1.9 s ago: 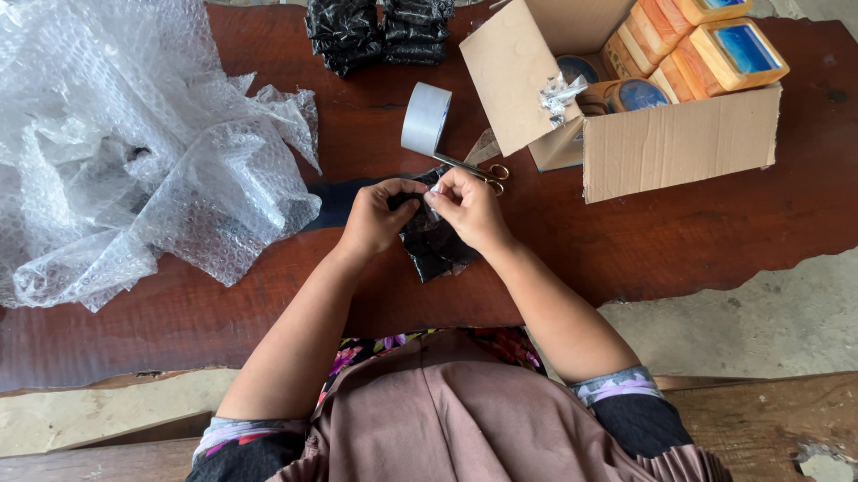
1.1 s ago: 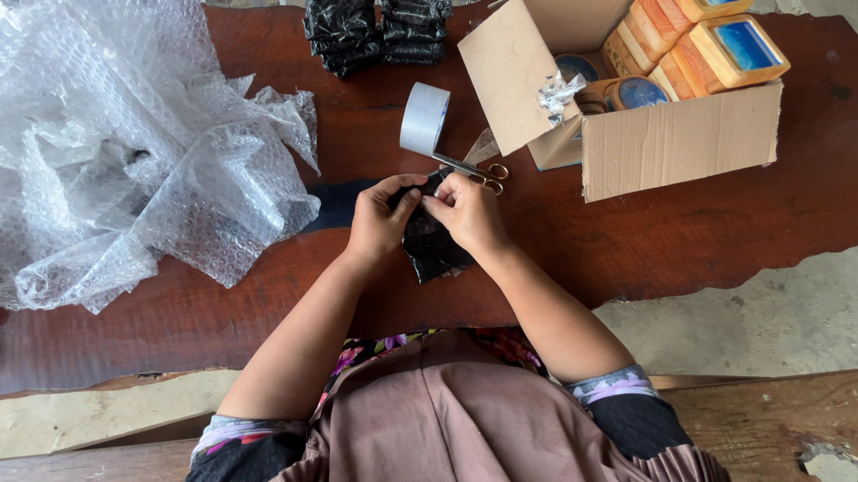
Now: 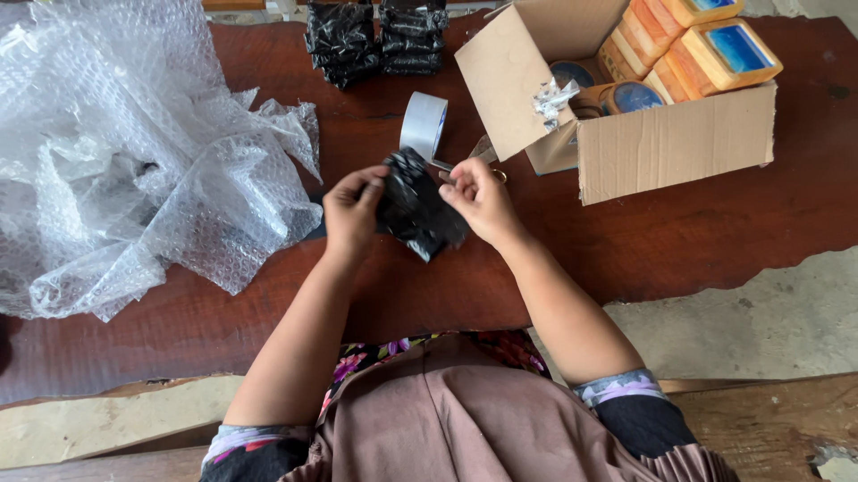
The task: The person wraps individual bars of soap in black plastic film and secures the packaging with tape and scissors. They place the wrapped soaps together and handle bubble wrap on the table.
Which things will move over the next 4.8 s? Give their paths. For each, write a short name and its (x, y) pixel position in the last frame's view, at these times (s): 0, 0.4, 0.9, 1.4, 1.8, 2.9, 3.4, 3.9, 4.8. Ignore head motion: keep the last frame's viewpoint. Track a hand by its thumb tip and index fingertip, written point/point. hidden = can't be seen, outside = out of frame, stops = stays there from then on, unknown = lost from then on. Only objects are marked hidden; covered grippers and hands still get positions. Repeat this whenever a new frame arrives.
black plastic-wrapped package: (417, 204) (422, 173) (430, 230) (432, 226) (437, 237) (435, 234) (429, 216) (427, 236) (422, 212)
left hand: (385, 182)/(393, 175) (376, 174)/(371, 153) (430, 200)/(436, 203) (436, 220)/(433, 216) (443, 233)/(442, 230) (440, 223)/(438, 224) (425, 202)/(425, 194) (420, 216)/(419, 213) (402, 194)/(399, 180)
right hand: (437, 193)/(449, 181) (431, 188)/(446, 176) (438, 213)/(442, 169) (457, 185)/(445, 169) (448, 184)/(448, 187) (470, 170)/(446, 153) (424, 206)/(434, 190) (443, 220)/(438, 208) (435, 199)/(429, 183)

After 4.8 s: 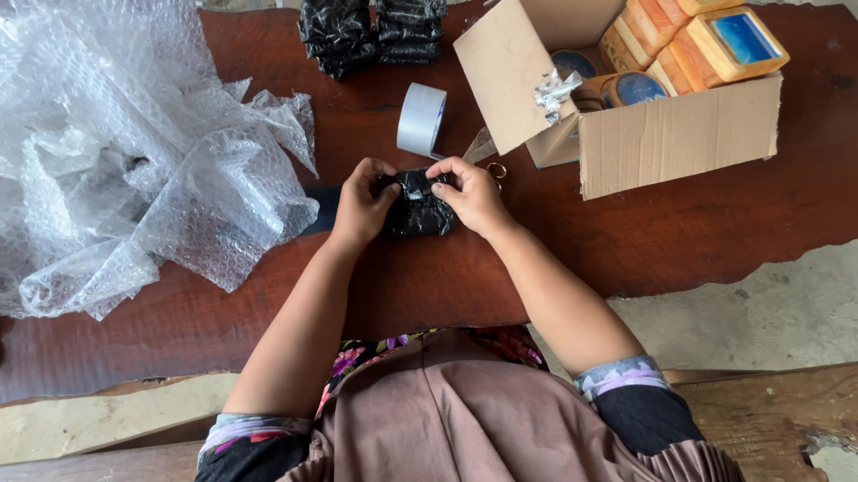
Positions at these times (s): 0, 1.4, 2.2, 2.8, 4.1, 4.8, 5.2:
black plastic-wrapped package: (418, 205) (422, 190) (418, 164) stops
roll of clear tape: (421, 119) (421, 119) (403, 102) (391, 88) (418, 123) (428, 126) (426, 123)
gold-handled scissors: (472, 167) (472, 167) (467, 140) (433, 143) (464, 131) (476, 125) (481, 125)
left hand: (397, 186)/(394, 172) (389, 146)/(372, 117) (396, 121)/(393, 113) (379, 79)/(382, 75) (424, 133)/(408, 80) (436, 131)/(423, 86) (436, 132)/(423, 89)
right hand: (432, 190)/(426, 174) (428, 205)/(429, 192) (447, 167)/(442, 157) (454, 148)/(450, 148) (464, 134)/(483, 131) (480, 125)/(500, 121) (478, 125)/(494, 120)

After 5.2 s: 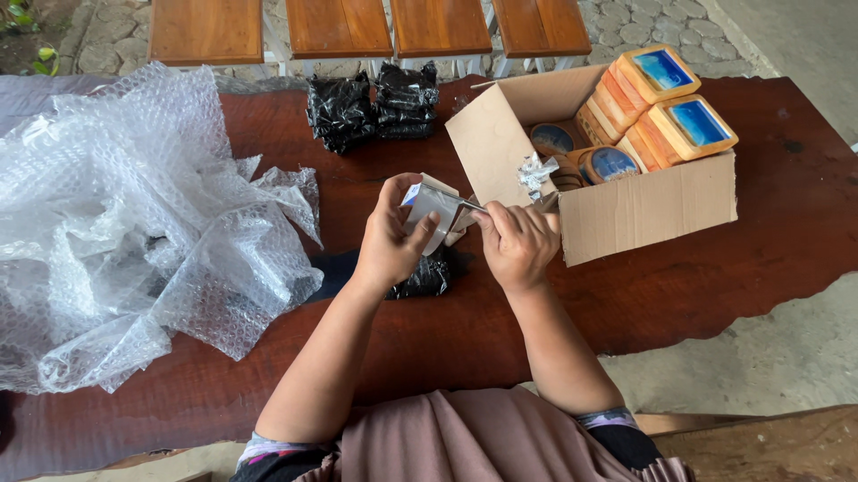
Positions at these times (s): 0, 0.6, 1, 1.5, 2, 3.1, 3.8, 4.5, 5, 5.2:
roll of clear tape: (428, 214) (421, 216) (418, 236) (410, 234) (396, 205) (399, 245) (412, 249) stops
gold-handled scissors: (476, 208) (470, 209) (468, 205) (468, 208) (458, 205) (469, 198) (474, 244) (483, 248) stops
left hand: (437, 219)/(424, 182) (432, 212)/(427, 177) (430, 216)/(430, 211) (423, 215)/(423, 209) (397, 192)/(400, 179) (391, 222)/(397, 225) (411, 237)/(419, 219) (415, 243)/(423, 217) (421, 215)/(424, 214) (417, 212)/(424, 212)
right hand: (474, 215)/(487, 208) (470, 220)/(486, 212) (471, 206)/(483, 200) (470, 216)/(478, 212) (480, 224)/(448, 199) (462, 242)/(462, 213) (500, 299)/(506, 258) (512, 285)/(512, 266) (502, 295)/(508, 270) (505, 300)/(511, 268)

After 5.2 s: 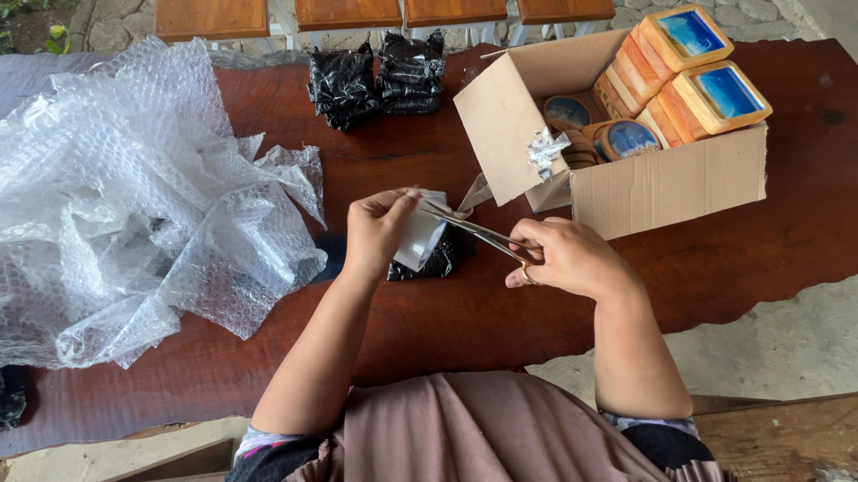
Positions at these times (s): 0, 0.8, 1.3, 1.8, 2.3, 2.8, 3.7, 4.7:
roll of clear tape: (418, 233) (405, 224) (419, 231) (429, 236) (433, 233) (425, 227) (418, 209) (423, 209)
gold-handled scissors: (484, 233) (472, 231) (468, 262) stops
strip of clear tape: hidden (416, 187) (430, 194) (431, 195) (425, 193) (443, 150) (450, 155) (437, 152)
left hand: (419, 195)/(426, 195) (399, 186)/(407, 185) (421, 194)/(425, 193) (432, 214)/(438, 202) (444, 222)/(442, 201) (427, 220)/(430, 203) (421, 215)/(419, 202) (426, 218)/(421, 189)
right hand: (509, 285)/(517, 253) (486, 266)/(501, 241) (437, 216)/(440, 184) (438, 187)/(442, 200) (439, 174)/(438, 194) (440, 221)/(456, 152) (447, 205)/(463, 160) (432, 206)/(450, 156)

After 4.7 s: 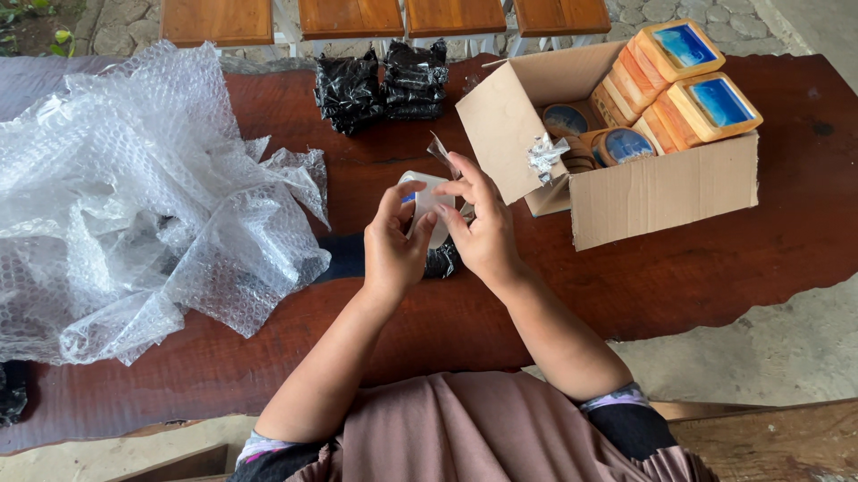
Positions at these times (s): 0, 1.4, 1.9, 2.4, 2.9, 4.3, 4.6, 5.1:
black plastic-wrapped package: (438, 258) (438, 258) (438, 258) (438, 258) (438, 258) (426, 220) (427, 226) (421, 211)
roll of clear tape: (426, 208) (428, 215) (422, 222) (426, 216) (416, 177) (391, 139) stops
strip of clear tape: (441, 151) (429, 188) (480, 142) (443, 168) (425, 130) (442, 172) (454, 173) (481, 156)
left hand: (429, 217)/(425, 189) (433, 224)/(432, 207) (420, 215)/(425, 211) (425, 220)/(425, 211) (410, 186)/(396, 152) (403, 208)/(386, 211) (411, 219)/(394, 207) (412, 211)/(405, 206)
right hand: (436, 204)/(454, 155) (445, 213)/(449, 192) (462, 200)/(488, 149) (436, 215)/(452, 175) (433, 173)/(440, 138) (466, 237)/(449, 176) (476, 228)/(463, 177) (448, 205)/(483, 161)

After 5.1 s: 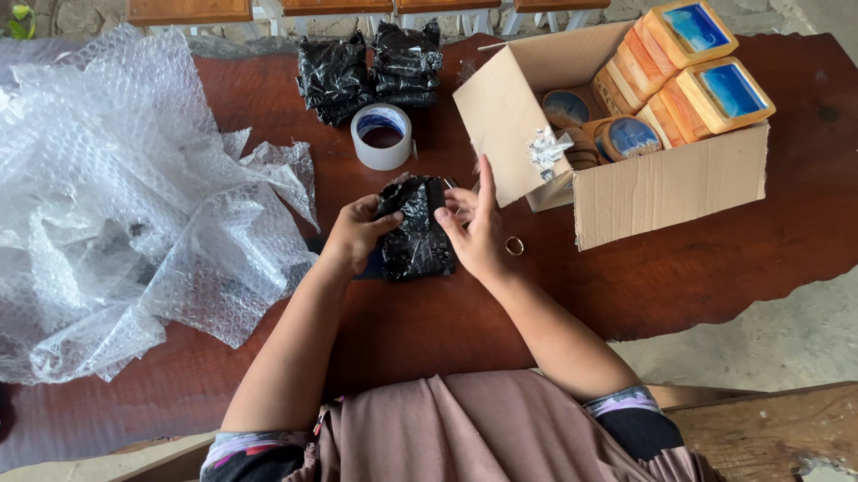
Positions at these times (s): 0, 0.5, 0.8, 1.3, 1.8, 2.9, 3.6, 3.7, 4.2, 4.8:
black plastic-wrapped package: (417, 229) (427, 236) (427, 253) (424, 253) (419, 246) (421, 223) (426, 222) (427, 222) (428, 221) (419, 221)
strip of clear tape: (479, 154) (448, 158) (430, 174) (425, 199) (436, 184) (443, 207) (432, 219) (432, 219) (430, 213) (425, 215)
left hand: (405, 212)/(398, 205) (424, 222)/(420, 212) (418, 232)/(421, 219) (404, 233)/(417, 227) (417, 238)/(415, 212) (420, 216)/(422, 208) (422, 216)/(423, 206) (422, 219)/(425, 206) (417, 218)/(428, 207) (405, 208)/(415, 196)
right hand: (444, 207)/(481, 160) (431, 216)/(465, 157) (438, 234)/(441, 174) (441, 233)/(434, 201) (449, 227)/(438, 194) (453, 202)/(453, 204) (432, 202)/(435, 218) (431, 201)/(434, 218) (435, 204)/(436, 218) (430, 222)/(445, 227)

